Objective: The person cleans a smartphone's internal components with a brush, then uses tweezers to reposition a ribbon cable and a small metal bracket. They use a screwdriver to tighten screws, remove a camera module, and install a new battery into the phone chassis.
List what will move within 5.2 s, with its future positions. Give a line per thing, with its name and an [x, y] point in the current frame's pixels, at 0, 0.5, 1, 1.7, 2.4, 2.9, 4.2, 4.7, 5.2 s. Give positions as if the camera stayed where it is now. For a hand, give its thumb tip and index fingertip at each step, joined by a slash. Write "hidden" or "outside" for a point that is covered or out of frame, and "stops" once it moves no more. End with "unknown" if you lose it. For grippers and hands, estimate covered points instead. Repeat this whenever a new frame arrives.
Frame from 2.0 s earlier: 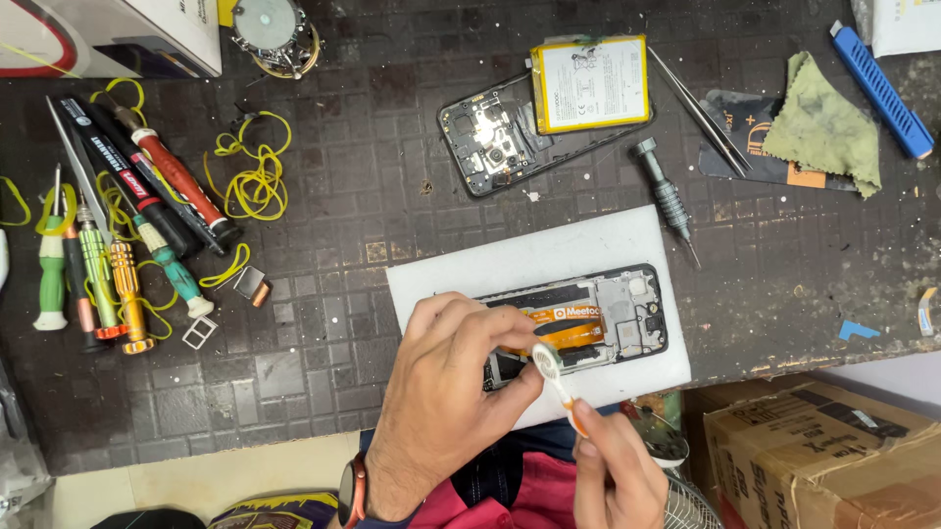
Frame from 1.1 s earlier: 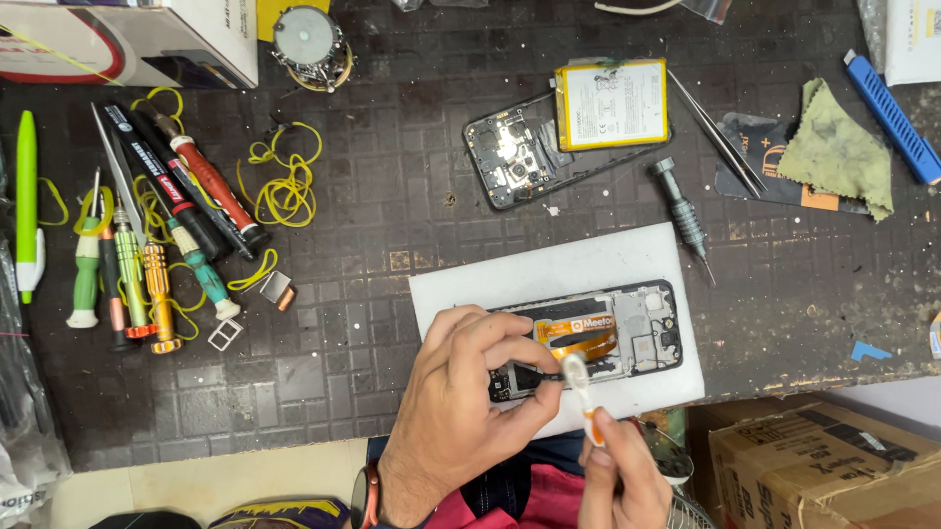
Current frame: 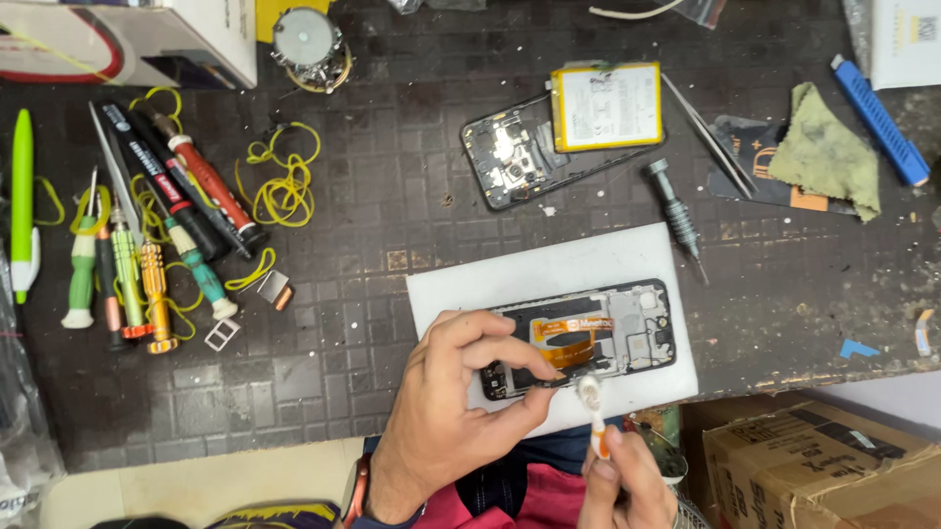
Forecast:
orange and white toothbrush: [601, 444] [588, 442] [595, 450] [593, 441] [589, 453] [762, 404] [798, 223] [785, 215] [793, 211]
orange ribbon cable with small black circuit board: [556, 357] [555, 356] [560, 356] [556, 356] [553, 354] [558, 355] [569, 377] [586, 348] [582, 349]
left hand: [544, 385]/[505, 333] [543, 387]/[511, 330] [554, 401]/[556, 375] [551, 390]/[544, 380] [554, 394]/[549, 380] [550, 387]/[559, 372] [602, 418]/[616, 395] [609, 389]/[618, 369] [595, 402]/[597, 380]
right hand: [608, 450]/[622, 424] [589, 454]/[602, 430] [601, 457]/[622, 437] [592, 452]/[608, 424] [589, 462]/[605, 440] [744, 426]/[774, 400] [788, 255]/[808, 242] [786, 240]/[816, 213] [728, 190]/[731, 172]

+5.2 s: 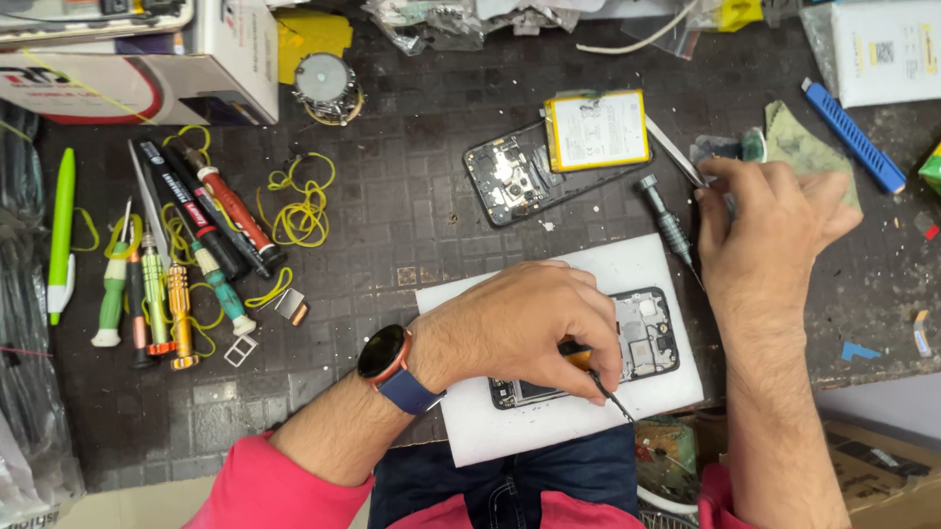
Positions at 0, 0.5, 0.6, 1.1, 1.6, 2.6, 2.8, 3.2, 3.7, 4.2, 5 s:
metal tweezers: [685, 163] [861, 151] [855, 167] [819, 259] [792, 297] [631, 432] [631, 449] [647, 454] [650, 449] [666, 451] [707, 383]
left hand: [597, 409]/[598, 387] [600, 395]/[610, 384] [596, 389]/[607, 385] [596, 386]/[610, 372] [601, 365]/[622, 342] [598, 363]/[611, 343] [603, 367]/[614, 347] [605, 366]/[613, 346] [606, 366]/[610, 347] [605, 365]/[610, 346] [599, 370]/[619, 348]
right hand: [711, 204]/[711, 187] [842, 236]/[833, 218] [889, 223]/[870, 212] [744, 266]/[746, 269] [804, 314]/[819, 299] [619, 422]/[647, 432] [618, 421]/[643, 439] [624, 419]/[658, 436] [627, 420]/[661, 433] [636, 417]/[667, 425] [690, 382]/[722, 372]

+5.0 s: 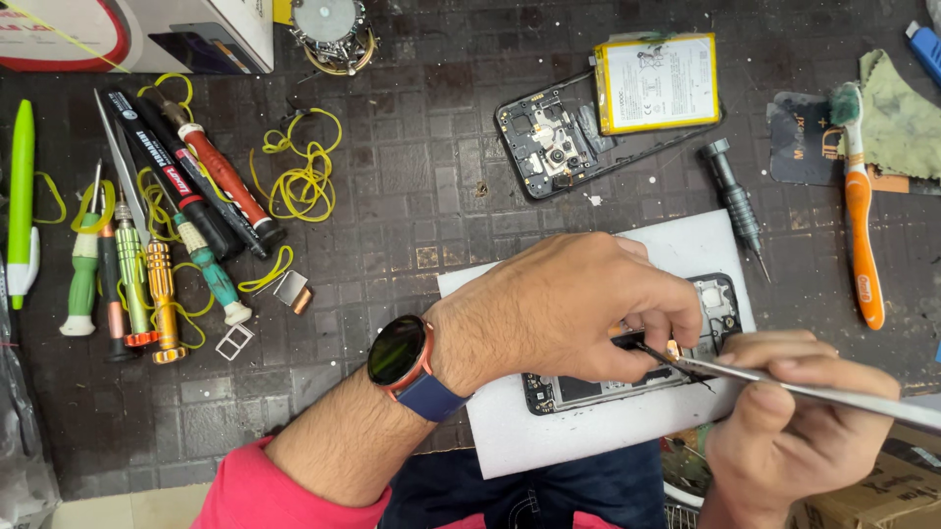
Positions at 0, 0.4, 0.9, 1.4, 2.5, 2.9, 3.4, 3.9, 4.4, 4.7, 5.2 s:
metal tweezers: [794, 391] [799, 411] [799, 418] [797, 425] [800, 437] [796, 437] [789, 445] [773, 447] [783, 444] [778, 447] [782, 438]
right hand: [758, 384]/[789, 371] [741, 386]/[782, 386] [730, 385]/[773, 386] [735, 390]/[781, 387] [736, 398]/[779, 397] [733, 396]/[780, 395] [722, 394]/[773, 396] [707, 390]/[758, 396] [718, 395]/[770, 396] [709, 394]/[762, 399] [720, 394]/[771, 398]

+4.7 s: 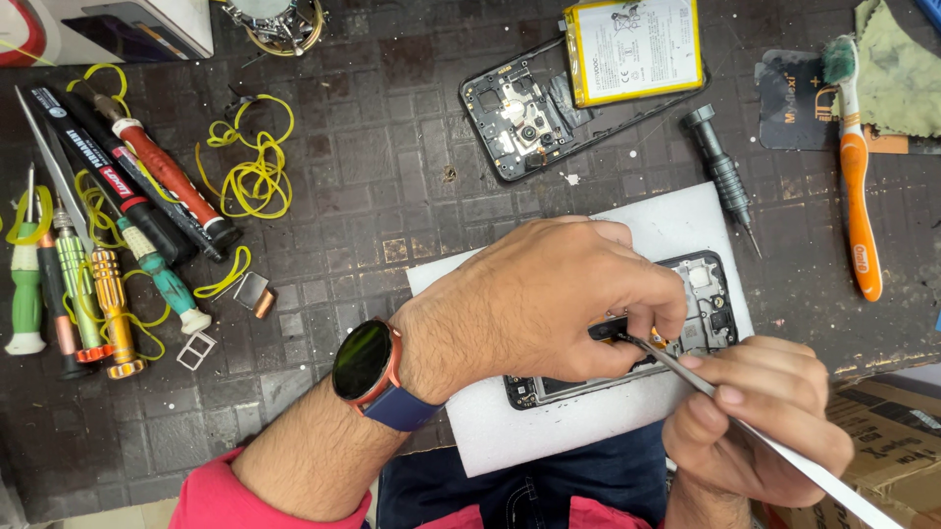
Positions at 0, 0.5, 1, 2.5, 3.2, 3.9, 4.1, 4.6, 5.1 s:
metal tweezers: [765, 438] [769, 429] [770, 431] hidden [577, 455] [550, 439] [536, 434] [532, 425] [510, 376]
orange ribbon cable with small black circuit board: [610, 328] [606, 324] [610, 326] [623, 348] [577, 351] stops
left hand: [635, 355]/[651, 338] [628, 352]/[646, 332] [631, 352]/[649, 336] [646, 399]/[673, 350] [482, 139]/[586, 186] [402, 82]/[546, 145] [416, 99]/[555, 146] [512, 133]/[579, 168] [508, 307]/[501, 283]
right hand: [694, 384]/[748, 387] [704, 385]/[757, 385] [707, 386]/[758, 388] [689, 400]/[695, 417] [549, 387]/[553, 366] [541, 397]/[521, 350] [521, 398]/[512, 350] [521, 406]/[511, 340] [519, 405]/[514, 328]

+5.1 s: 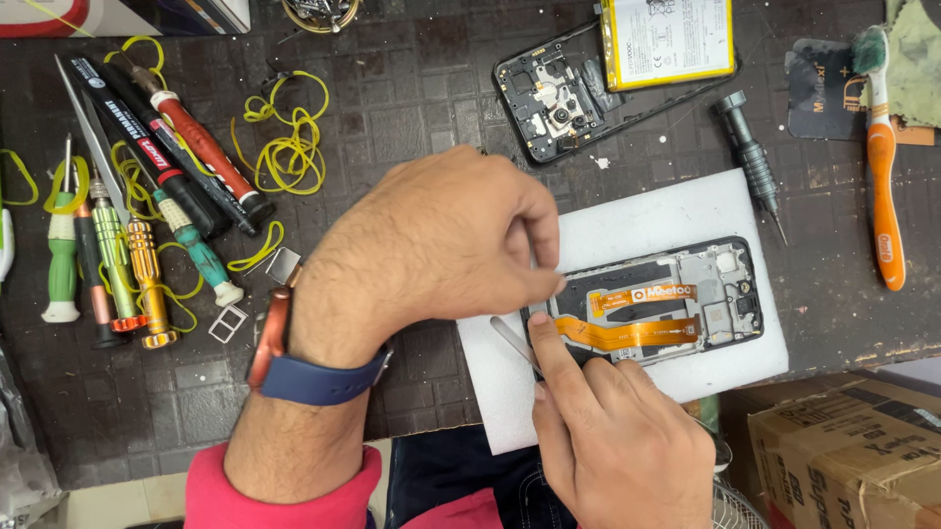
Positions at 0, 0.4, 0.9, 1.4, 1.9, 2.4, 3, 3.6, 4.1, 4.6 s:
metal tweezers: [537, 361] [528, 364] [570, 383] [578, 372] [578, 363] [585, 363] [535, 401] [508, 426] [583, 456] [542, 471]
left hand: [541, 291]/[533, 267] [529, 305]/[529, 278] [544, 291]/[535, 274] [532, 293]/[528, 282] [531, 296]/[530, 281] [535, 292]/[533, 277] [538, 293]/[530, 279] [546, 323]/[527, 283] stops
right hand: [544, 391]/[542, 314] [543, 389]/[529, 322] [543, 383]/[563, 327] [558, 379]/[582, 341] [553, 379]/[587, 390] [555, 372]/[581, 352] [540, 403]/[568, 362] [516, 443]/[563, 356] [566, 435]/[586, 377] [551, 461]/[567, 373]

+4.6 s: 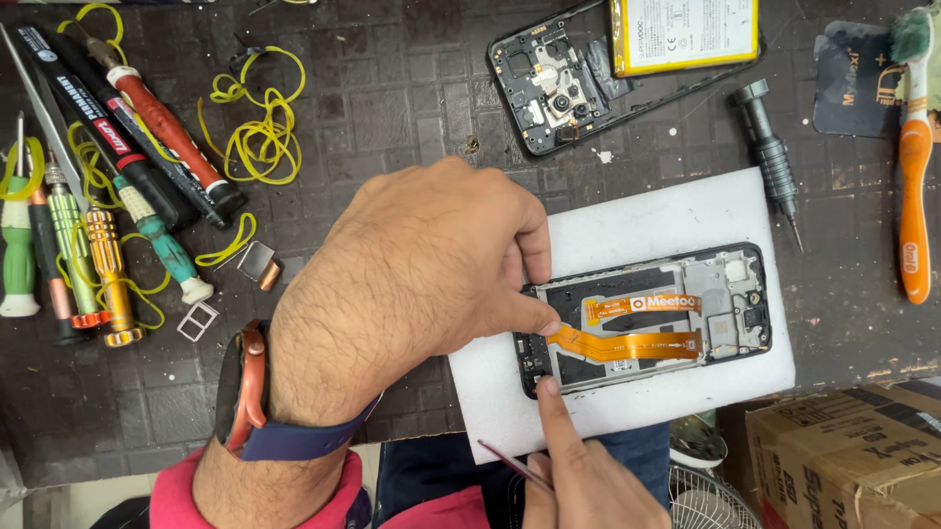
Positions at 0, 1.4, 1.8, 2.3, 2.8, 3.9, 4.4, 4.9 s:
metal tweezers: [531, 476] [936, 249] [910, 240] [910, 257] stops
open smartphone chassis: [643, 320] [643, 320] [643, 320] [637, 329] [627, 317] [615, 350] [618, 375] [622, 355]
orange ribbon cable with small black circuit board: [598, 348] [590, 349] [590, 349] [590, 349] [590, 345] [573, 364] [560, 378] [567, 369]
left hand: [543, 332]/[520, 284] [541, 333]/[520, 277] [538, 288]/[521, 272] [524, 351]/[531, 259] [503, 383]/[538, 251] [501, 387]/[503, 328] [457, 375]/[487, 339] [485, 379]/[495, 346]
right hand: [542, 462]/[561, 374] [880, 302]/outside [872, 300]/[933, 268] [813, 326]/[916, 327] [694, 362]/[713, 339] [671, 416]/[710, 407] [642, 461]/[699, 463] [689, 428]/[723, 425]

